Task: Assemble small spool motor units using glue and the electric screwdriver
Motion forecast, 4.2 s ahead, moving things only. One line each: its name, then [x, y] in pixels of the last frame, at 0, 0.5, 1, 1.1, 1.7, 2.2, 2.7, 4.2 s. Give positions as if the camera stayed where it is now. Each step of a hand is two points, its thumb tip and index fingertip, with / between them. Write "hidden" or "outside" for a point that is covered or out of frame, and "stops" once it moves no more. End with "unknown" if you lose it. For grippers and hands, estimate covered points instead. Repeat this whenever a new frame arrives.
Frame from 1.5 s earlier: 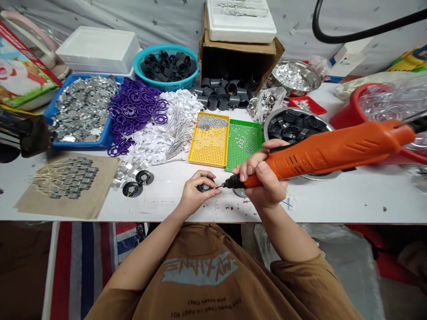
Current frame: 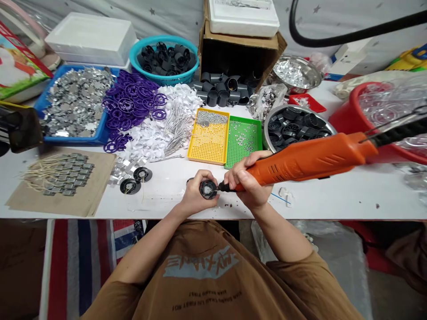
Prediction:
orange electric screwdriver: [304, 160] [346, 153] [367, 149] [356, 147] [347, 126] stops
round black motor unit: [208, 189] [159, 184] [168, 183] stops
round black motor unit: hidden [195, 184] [197, 185] [195, 185] [208, 188] [211, 193] [213, 194] [214, 188]
left hand: [217, 196]/[211, 181] [167, 191]/[167, 175] [188, 191]/[196, 175] [194, 192]/[202, 178] [212, 194]/[213, 176] [213, 202]/[220, 186] [217, 204]/[224, 184] [219, 200]/[219, 179]

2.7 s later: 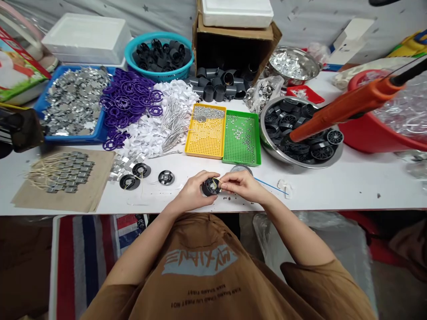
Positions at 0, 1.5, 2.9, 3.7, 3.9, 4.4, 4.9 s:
orange electric screwdriver: [342, 108] [342, 108] [342, 108] [342, 108] [342, 108] [342, 108] [293, 105]
round black motor unit: [211, 187] [211, 181] [211, 183] [212, 186] [211, 185] [207, 183] [203, 174]
left hand: [214, 196]/[220, 177] [216, 192]/[216, 172] [218, 186]/[220, 176] [218, 186]/[218, 179] [216, 185]/[218, 179] [213, 184]/[213, 177] [212, 170]/[211, 166]
right hand: [220, 187]/[218, 188] [218, 184]/[220, 186] [224, 186]/[224, 187] [225, 186]/[224, 188] [220, 186]/[220, 188] [298, 148]/[350, 127] [270, 109]/[274, 104]

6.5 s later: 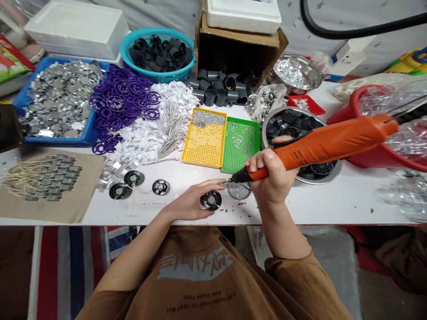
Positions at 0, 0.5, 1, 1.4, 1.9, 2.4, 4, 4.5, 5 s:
orange electric screwdriver: [317, 148] [308, 164] [309, 167] [311, 172] [306, 176] [322, 188] hidden [332, 139] [332, 139]
round black motor unit: [161, 188] [161, 188] [161, 188] [161, 188] [161, 188] [161, 188] [161, 188] [165, 187] [181, 183]
round black motor unit: [211, 201] [204, 211] [205, 210] [206, 211] [207, 211] [202, 204] [200, 190] [191, 189] [191, 189]
left hand: [211, 210]/[228, 189] [205, 221]/[222, 198] [199, 214]/[222, 195] [199, 214]/[224, 196] [200, 215]/[224, 198] [207, 213]/[211, 196] [209, 199]/[198, 183] [164, 194]/[165, 180] [152, 166]/[151, 156]
right hand: [267, 150]/[279, 143] [255, 162]/[266, 154] [249, 166]/[259, 155] [250, 168]/[261, 158] [244, 173]/[256, 161] [255, 180]/[263, 171] unknown

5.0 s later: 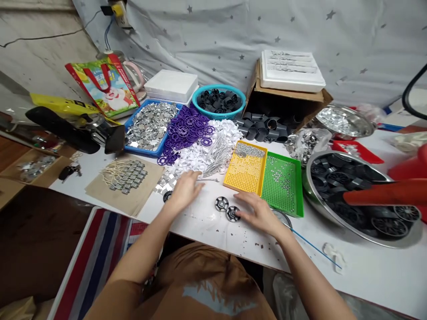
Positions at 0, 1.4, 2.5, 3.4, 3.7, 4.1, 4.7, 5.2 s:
white plastic fan impeller: hidden [237, 155] [249, 231] [244, 223] [242, 215] [233, 212] [229, 208] [235, 211]
white plastic fan impeller: hidden hidden [195, 149] [208, 212] [211, 211] [209, 211] [207, 208] [219, 201]
left hand: [203, 182]/[202, 174] [214, 138]/[218, 136] [198, 150]/[195, 146] [209, 218]/[209, 204] [209, 216]/[211, 205] [210, 215]/[210, 204] [210, 213]/[208, 202] [222, 205]/[221, 193]
right hand: [236, 210]/[232, 196] [242, 153]/[242, 152] [249, 236]/[249, 229] [249, 229]/[247, 223] [242, 215]/[241, 209] [232, 211]/[230, 208] [232, 210]/[229, 213] [234, 207]/[229, 204]

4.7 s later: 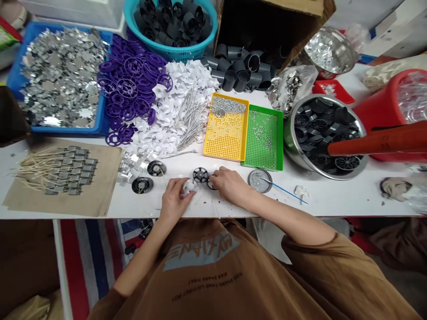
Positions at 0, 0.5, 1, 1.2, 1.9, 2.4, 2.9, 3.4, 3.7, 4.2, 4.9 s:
round black motor unit: [200, 176] [199, 177] [195, 177] [196, 176] [199, 178] [201, 179] [202, 176] [190, 161] stops
round black motor unit: [212, 182] [219, 183] hidden hidden hidden [218, 181] [217, 176] [210, 166] stops
white plastic fan impeller: [213, 180] [219, 183] hidden hidden hidden [218, 181] [217, 175] [210, 165] stops
white plastic fan impeller: [189, 187] [201, 175] [195, 176] [195, 175] [199, 178] [201, 178] [201, 175] [190, 160] stops
dark grey cylindrical housing: hidden hidden hidden hidden hidden hidden hidden hidden hidden [229, 91] [194, 206]
dark grey cylindrical housing: hidden hidden hidden hidden hidden hidden hidden hidden hidden [275, 105] [219, 203]
left hand: [192, 190]/[189, 179] [204, 179]/[201, 167] [202, 181]/[198, 166] [203, 181]/[197, 166] [204, 185]/[199, 168] [205, 185]/[205, 176] [207, 179]/[208, 169] [216, 111]/[221, 106] [236, 77]/[241, 79] [224, 92]/[218, 97] [200, 217]/[195, 197]
right hand: [216, 183]/[213, 185] [218, 180]/[212, 178] [200, 179]/[201, 179] [200, 178]/[200, 179] [208, 180]/[205, 175] [223, 192]/[218, 183] [216, 183]/[216, 169] [239, 99]/[238, 90] [241, 73]/[243, 69] [285, 92]/[271, 105] [231, 201]/[233, 198]

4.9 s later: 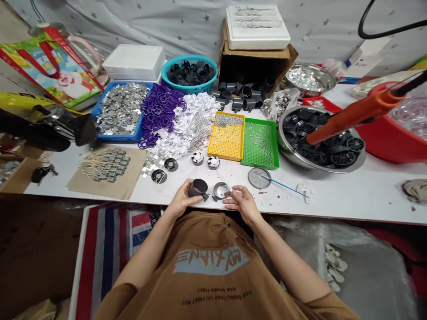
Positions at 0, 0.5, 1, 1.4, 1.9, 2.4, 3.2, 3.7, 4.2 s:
round black motor unit: [213, 163] [213, 163] [216, 165] [223, 170] [234, 159] [228, 173] [207, 182] [213, 179] [212, 178]
white plastic fan impeller: [213, 161] [213, 161] [216, 164] [223, 169] [232, 156] [228, 171] [204, 179] [209, 175] [209, 174]
dark grey cylindrical housing: [198, 188] [197, 183] [200, 176] [202, 181] [200, 181] [200, 182] [196, 185] [196, 182] [196, 179]
left hand: [203, 197]/[200, 184] [191, 184]/[197, 169] [195, 186]/[198, 181] [200, 188]/[200, 187] [207, 187]/[201, 174] [204, 187]/[197, 172] [203, 190]/[198, 175] [200, 185]/[195, 173] [201, 182]/[195, 172]
right hand: [231, 189]/[234, 190] [222, 197]/[216, 183] [220, 170]/[210, 162] [226, 172]/[218, 164] [229, 164]/[231, 148] [220, 181]/[222, 163] [208, 184]/[199, 171] [204, 184]/[204, 165] [202, 183]/[204, 164]

